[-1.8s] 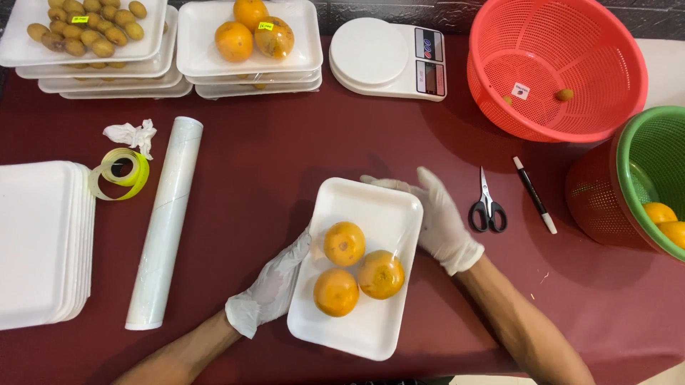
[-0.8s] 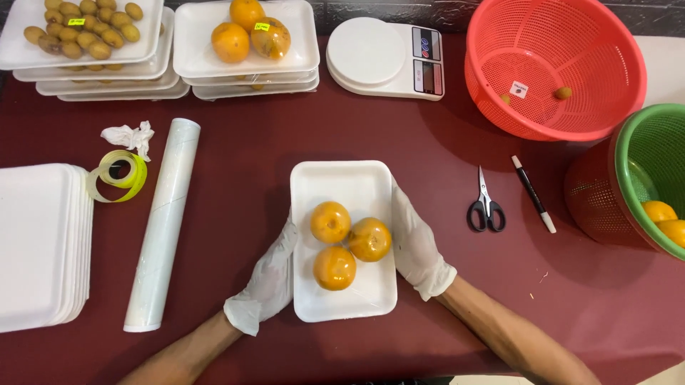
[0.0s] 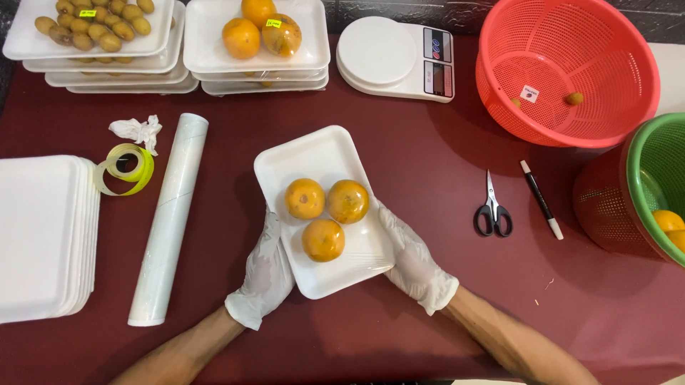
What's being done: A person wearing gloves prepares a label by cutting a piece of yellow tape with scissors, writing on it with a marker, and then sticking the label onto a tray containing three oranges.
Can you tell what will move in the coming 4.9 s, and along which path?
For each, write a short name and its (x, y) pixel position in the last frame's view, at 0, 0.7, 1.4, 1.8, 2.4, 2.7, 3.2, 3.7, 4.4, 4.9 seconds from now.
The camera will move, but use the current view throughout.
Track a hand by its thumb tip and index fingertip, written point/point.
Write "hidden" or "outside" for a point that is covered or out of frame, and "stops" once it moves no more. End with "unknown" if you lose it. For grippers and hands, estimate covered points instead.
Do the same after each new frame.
wrapped white tray with three oranges: (324, 212) (341, 217) (348, 213) (352, 209) (354, 211) (353, 210) (343, 224) (342, 227) (350, 213) (345, 207)
left hand: (271, 206)/(296, 191) (261, 196)/(293, 191) (275, 209)/(287, 206) (279, 209)/(294, 205) (277, 207)/(297, 195) (302, 216)/(296, 191) (303, 247)/(268, 198) (296, 239)/(269, 196) (286, 220)/(275, 189) (295, 228)/(282, 197)
right hand: (384, 199)/(354, 189) (417, 173)/(374, 180) (424, 171)/(400, 156) (437, 167)/(402, 152) (442, 166)/(404, 153) (437, 163)/(402, 166) (430, 189)/(404, 205) (412, 171)/(379, 188) (432, 159)/(392, 171) (434, 182)/(403, 176)

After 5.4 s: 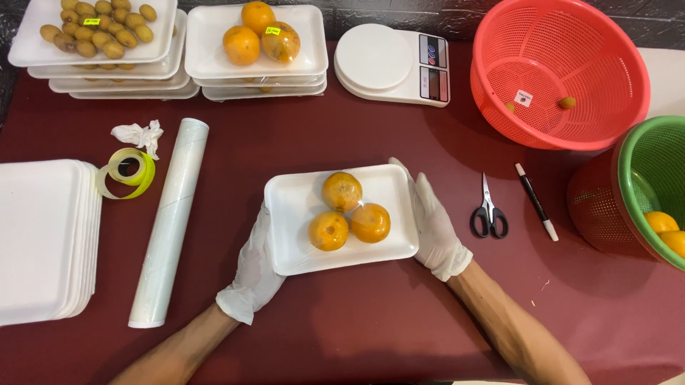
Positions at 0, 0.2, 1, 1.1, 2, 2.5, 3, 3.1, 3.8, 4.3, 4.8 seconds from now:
wrapped white tray with three oranges: (341, 219) (341, 220) (356, 194) (356, 194) (353, 183) stops
left hand: (294, 241)/(276, 204) (296, 243)/(275, 204) (268, 212)/(278, 185) (271, 212)/(280, 184) (266, 210)/(268, 179) (279, 216)/(281, 184) (272, 218)/(269, 184) (263, 215)/(261, 183) (128, 185)/(107, 152) (142, 163)/(123, 131) (147, 162)/(118, 144)
right hand: (420, 169)/(388, 157) (414, 171)/(387, 168) (433, 166)/(414, 174) (436, 166)/(419, 171) (437, 166)/(437, 146) (436, 168)/(442, 144) (427, 171)/(423, 158) (424, 173)/(419, 159) (424, 174)/(421, 156) (425, 174)/(424, 154) (438, 176)/(436, 156)

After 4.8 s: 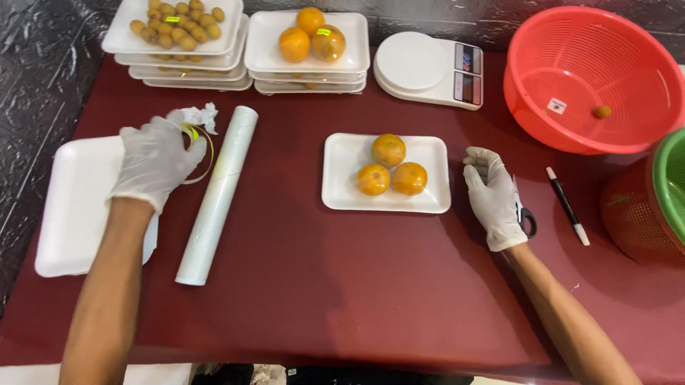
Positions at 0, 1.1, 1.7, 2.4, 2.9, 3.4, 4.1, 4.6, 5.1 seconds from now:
roll of yellow label tape: (188, 135) (460, 241) (456, 246) (469, 229) (480, 218) (495, 229) (505, 216) stops
black-handled scissors: (519, 209) (519, 209) (519, 209) (514, 216) (542, 256) (520, 280) (520, 267) stops
left hand: (205, 142)/(183, 125) (485, 236)/(479, 243) (477, 230)/(474, 229) (470, 213)/(476, 214) (500, 207)/(496, 214) (500, 207)/(516, 215) (530, 218)/(544, 218) stops
right hand: (468, 172)/(467, 154) (517, 261)/(530, 233) (519, 238)/(527, 230) (518, 238)/(534, 223) (550, 275)/(548, 259) (532, 292)/(513, 272) (513, 281)/(512, 256) stops

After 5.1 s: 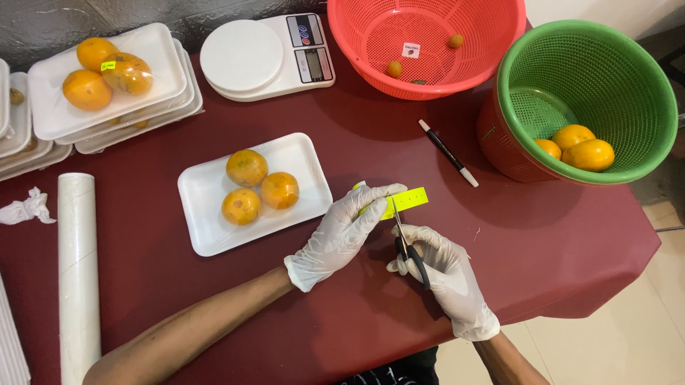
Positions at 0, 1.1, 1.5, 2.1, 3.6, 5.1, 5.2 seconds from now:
roll of yellow label tape: (364, 205) (363, 206) (361, 207) (359, 207) (359, 208) outside (6, 232)
black-handled scissors: (404, 243) (403, 242) (400, 242) (399, 241) (400, 244) (413, 185) (409, 190)
left hand: (383, 202)/(401, 190) (381, 202)/(400, 189) (379, 204)/(397, 187) (380, 204)/(399, 187) (379, 208)/(399, 191) (22, 205)/outside (27, 221)/outside
right hand: (401, 260)/(396, 234) (402, 262)/(395, 235) (398, 261)/(392, 234) (398, 261)/(392, 234) (402, 266)/(392, 237) (425, 207)/(430, 198) (423, 208)/(428, 198)

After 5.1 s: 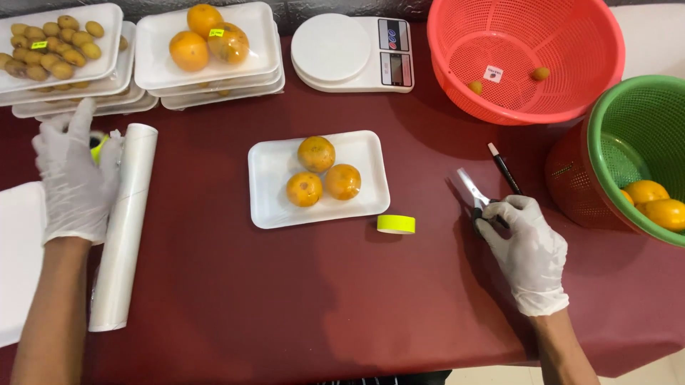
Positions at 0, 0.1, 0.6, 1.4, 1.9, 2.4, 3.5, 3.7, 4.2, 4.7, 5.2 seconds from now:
wrapped white tray with three oranges: (319, 179) (319, 179) (319, 179) (319, 179) (315, 175) (302, 170) (264, 145) stops
roll of yellow label tape: (97, 148) (97, 162) (105, 184) (96, 177) stops
black-handled scissors: (478, 201) (471, 206) (469, 215) (478, 205) stops
curled strip of yellow label tape: (396, 224) (396, 224) (396, 224) (383, 190) (367, 177) (345, 172) (356, 162) (381, 177) (400, 178) (411, 168) (391, 159)
left hand: (118, 140)/(98, 100) (111, 157)/(91, 121) (110, 173)/(88, 136) (275, 244)/(248, 133) (246, 168)/(236, 149) (231, 164)/(234, 148) (237, 136)/(220, 111) (330, 161)/(338, 135) (386, 175)/(397, 151) (402, 193)/(402, 173) (386, 170)/(384, 168)
right hand: (481, 226)/(489, 218) (478, 226)/(485, 217) (455, 234)/(472, 203) (409, 180)/(398, 186) (403, 166)/(393, 172) (382, 159)/(377, 165) (378, 141)/(368, 153) (396, 152)/(389, 164) (404, 150)/(402, 152) (419, 144)/(416, 151) (391, 173)/(400, 145)

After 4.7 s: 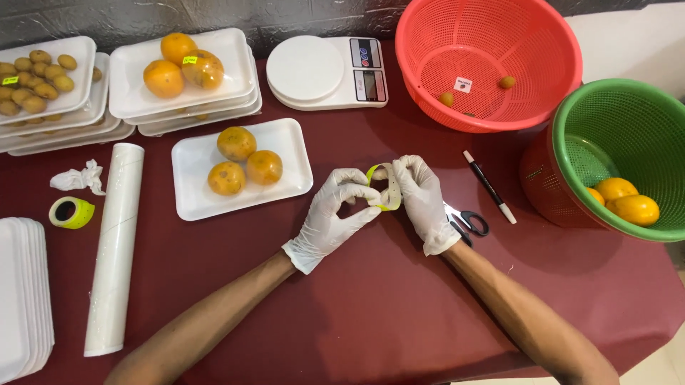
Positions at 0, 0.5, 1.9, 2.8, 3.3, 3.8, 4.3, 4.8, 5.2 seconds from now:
curled strip of yellow label tape: (383, 186) (365, 179) (360, 173) (357, 174) (407, 135) stops
small yellow label: hidden hidden hidden (370, 182) (379, 171) (362, 188) (362, 183) (364, 183) (377, 192)
black marker with white ends: (489, 186) (489, 186) (489, 186) (489, 186) (489, 186) (489, 186) (489, 186) (475, 164) (451, 167)
left hand: (379, 210)/(377, 190) (362, 187)/(360, 186) (366, 187)/(367, 183) (350, 179)/(357, 170) (350, 182)/(347, 153) (357, 180)/(363, 179) (357, 184)/(359, 176) stops
right hand: (392, 160)/(390, 167) (367, 190)/(373, 163) (364, 194)/(367, 183) (364, 199)/(367, 194) (388, 174)/(388, 169) (372, 186)/(368, 184) (410, 158)/(410, 140) (472, 171)/(476, 158) (446, 165)/(443, 159)

